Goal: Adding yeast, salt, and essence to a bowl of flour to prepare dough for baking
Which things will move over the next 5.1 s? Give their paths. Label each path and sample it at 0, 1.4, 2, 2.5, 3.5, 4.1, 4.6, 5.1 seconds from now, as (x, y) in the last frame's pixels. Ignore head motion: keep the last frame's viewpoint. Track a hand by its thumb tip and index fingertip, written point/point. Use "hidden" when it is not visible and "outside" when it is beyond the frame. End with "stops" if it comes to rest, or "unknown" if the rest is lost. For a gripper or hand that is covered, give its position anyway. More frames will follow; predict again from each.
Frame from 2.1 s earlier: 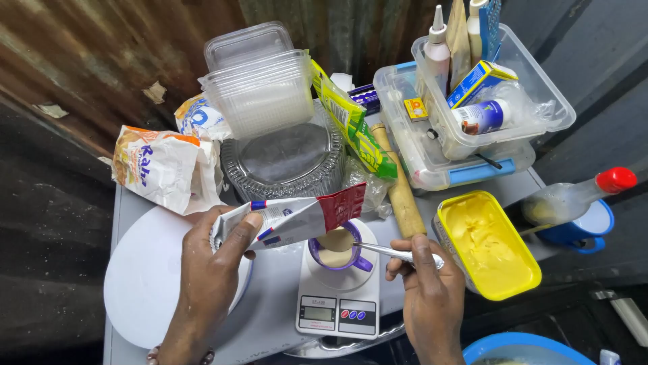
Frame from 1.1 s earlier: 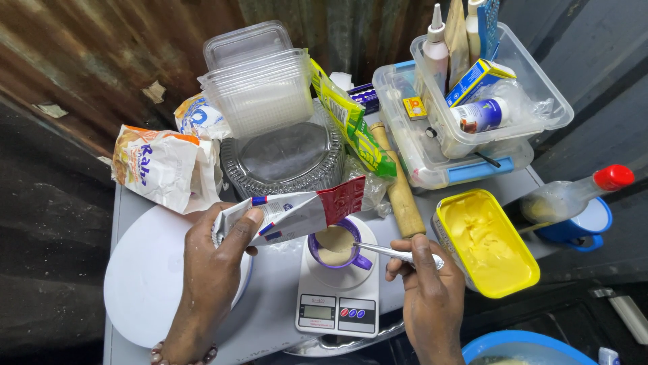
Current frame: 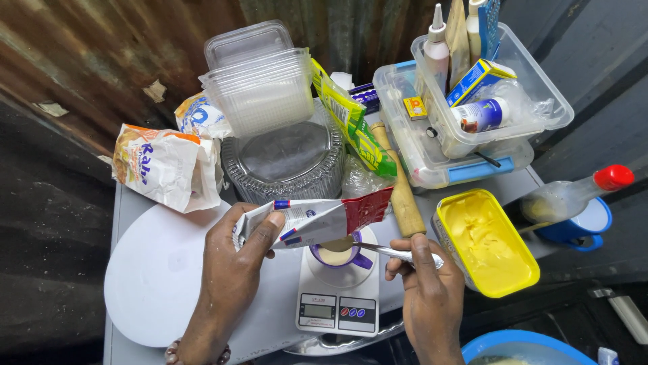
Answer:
silver and red yeast packet: (312, 220) (299, 216) (258, 199) (244, 204) (255, 199) (214, 196) (215, 187) (320, 137)
metal spoon: (381, 249) (384, 249) (371, 248) (373, 243) (376, 244) (369, 246) (362, 244) (364, 248)
left hand: (277, 214)/(276, 229) (260, 219)/(274, 213) (216, 227)/(253, 215) (206, 231)/(243, 213) (225, 228)/(250, 216) (215, 239)/(229, 220) (221, 240)/(244, 204) (294, 184)/(305, 175)
right hand: (420, 238)/(392, 242) (421, 238)/(396, 242) (409, 256)/(392, 249) (420, 258)/(401, 252) (421, 252)/(404, 249) (411, 246)/(394, 243) (401, 254)/(391, 243) (446, 213)/(444, 183)

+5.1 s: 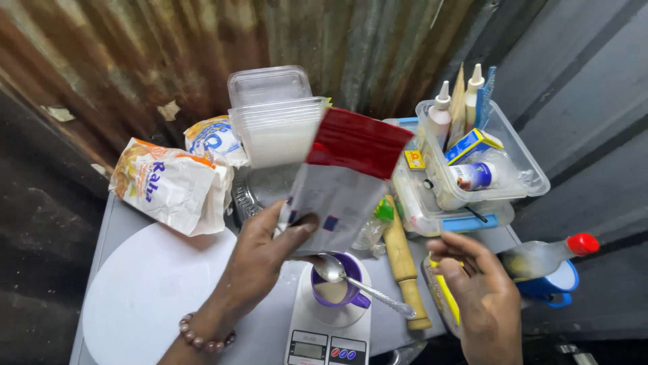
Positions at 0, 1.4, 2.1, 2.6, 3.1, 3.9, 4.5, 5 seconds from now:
silver and red yeast packet: (341, 182) (381, 139) (381, 143) (381, 143) (381, 143) (381, 143) (381, 143) hidden
metal spoon: (362, 288) (362, 288) (355, 286) (371, 303) (353, 299) (365, 342) outside outside
purple plastic cup: (336, 281) (336, 281) (336, 281) (336, 281) (336, 281) (356, 293) outside outside
left hand: (313, 223)/(321, 214) (291, 276)/(286, 251) (331, 317)/(308, 243) (311, 303)/(302, 250) outside/(351, 308) (349, 364)/(355, 345) outside outside
right hand: (448, 263)/(444, 235) (382, 147)/(397, 164) (382, 300)/(383, 281) (394, 327)/(387, 322) (369, 326)/(369, 309) outside outside outside

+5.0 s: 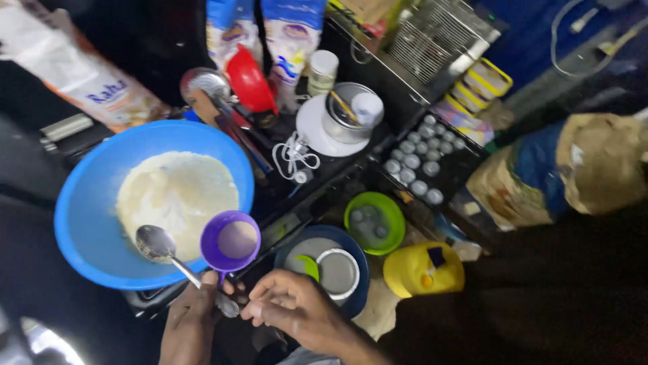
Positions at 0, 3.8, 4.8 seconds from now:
metal spoon: (185, 270) (335, 273) (375, 238)
purple plastic cup: (230, 241) (353, 273) (391, 231)
yellow jerrycan: (423, 270) (456, 260) (454, 220)
left hand: (211, 276)/(230, 290) (336, 287)/(341, 281) (383, 245)/(389, 255)
right hand: (252, 308)/(252, 300) (452, 270)/(442, 254) (439, 219)/(438, 224)

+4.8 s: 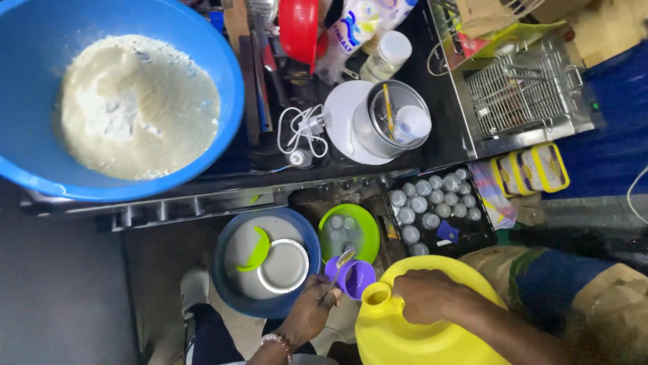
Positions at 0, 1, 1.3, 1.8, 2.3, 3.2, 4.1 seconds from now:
purple plastic cup: (355, 279) (347, 267) (347, 269) (347, 273) stops
yellow jerrycan: (430, 316) (407, 298) (409, 298) (407, 303) stops
left hand: (338, 290)/(338, 304) (330, 278)/(335, 292) (330, 281)/(336, 289) (330, 283)/(335, 296) (333, 284)/(339, 288) stops
right hand: (415, 305)/(411, 308) (404, 283)/(405, 288) (398, 279)/(400, 291) (399, 282)/(407, 293) (402, 287)/(387, 295) (400, 285)/(398, 292) (398, 285)/(395, 292)

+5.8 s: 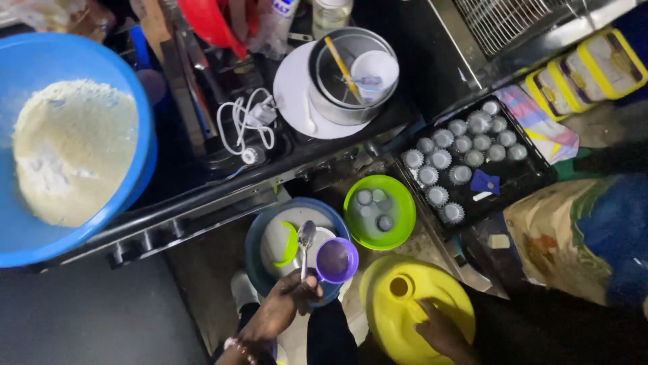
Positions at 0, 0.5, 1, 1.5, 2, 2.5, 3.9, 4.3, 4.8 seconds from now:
metal spoon: (305, 259) (314, 261) (322, 262) (303, 235) (239, 241) (273, 341) outside outside outside
purple plastic cup: (336, 261) (342, 262) (346, 263) (337, 225) (225, 270) (239, 304) (254, 321) (254, 320) (249, 319)
yellow jerrycan: (419, 312) (394, 292) (405, 283) (377, 283) stops
right hand: (417, 325)/(418, 302) (386, 299)/(391, 296) (393, 289)/(397, 286) (320, 286)/(322, 273) (263, 287)/(260, 288) (313, 353)/(284, 323) outside/(247, 359) outside outside

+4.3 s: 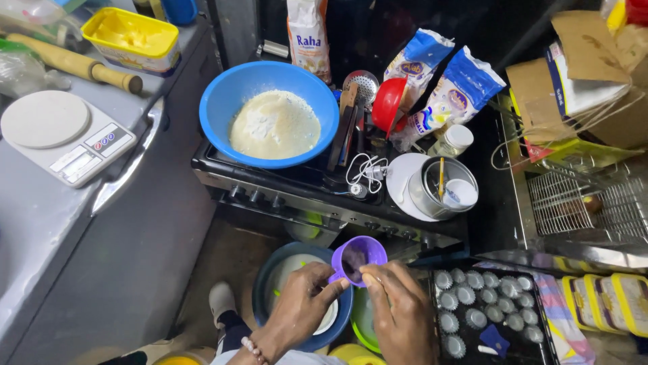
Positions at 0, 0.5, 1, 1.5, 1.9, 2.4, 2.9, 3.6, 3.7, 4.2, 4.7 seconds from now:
metal spoon: (361, 268) (358, 267) (374, 258) (379, 252) (378, 261) (380, 254) (379, 258) (392, 264) (392, 270) (388, 259) (381, 260)
purple plastic cup: (361, 261) (359, 258) (357, 252) (359, 244) (358, 240) (360, 247) (362, 246) (362, 246) (363, 249) stops
left hand: (349, 279)/(327, 297) (348, 275)/(332, 291) (344, 269)/(334, 281) (347, 262)/(343, 269) (344, 258)/(340, 268) (344, 265)/(342, 266) (349, 265)/(344, 272) (348, 265)/(345, 263) (347, 265)/(346, 264) (349, 271)/(343, 275) (348, 269)/(345, 277)
right hand: (372, 277)/(359, 274) (371, 272)/(359, 264) (391, 271)/(376, 262) (386, 266)/(380, 250) (394, 281)/(383, 276) (396, 268)/(383, 260) (383, 275)/(377, 262) (404, 271)/(396, 265) (403, 273)/(396, 274) (395, 268)/(391, 264) (381, 269)/(382, 255)

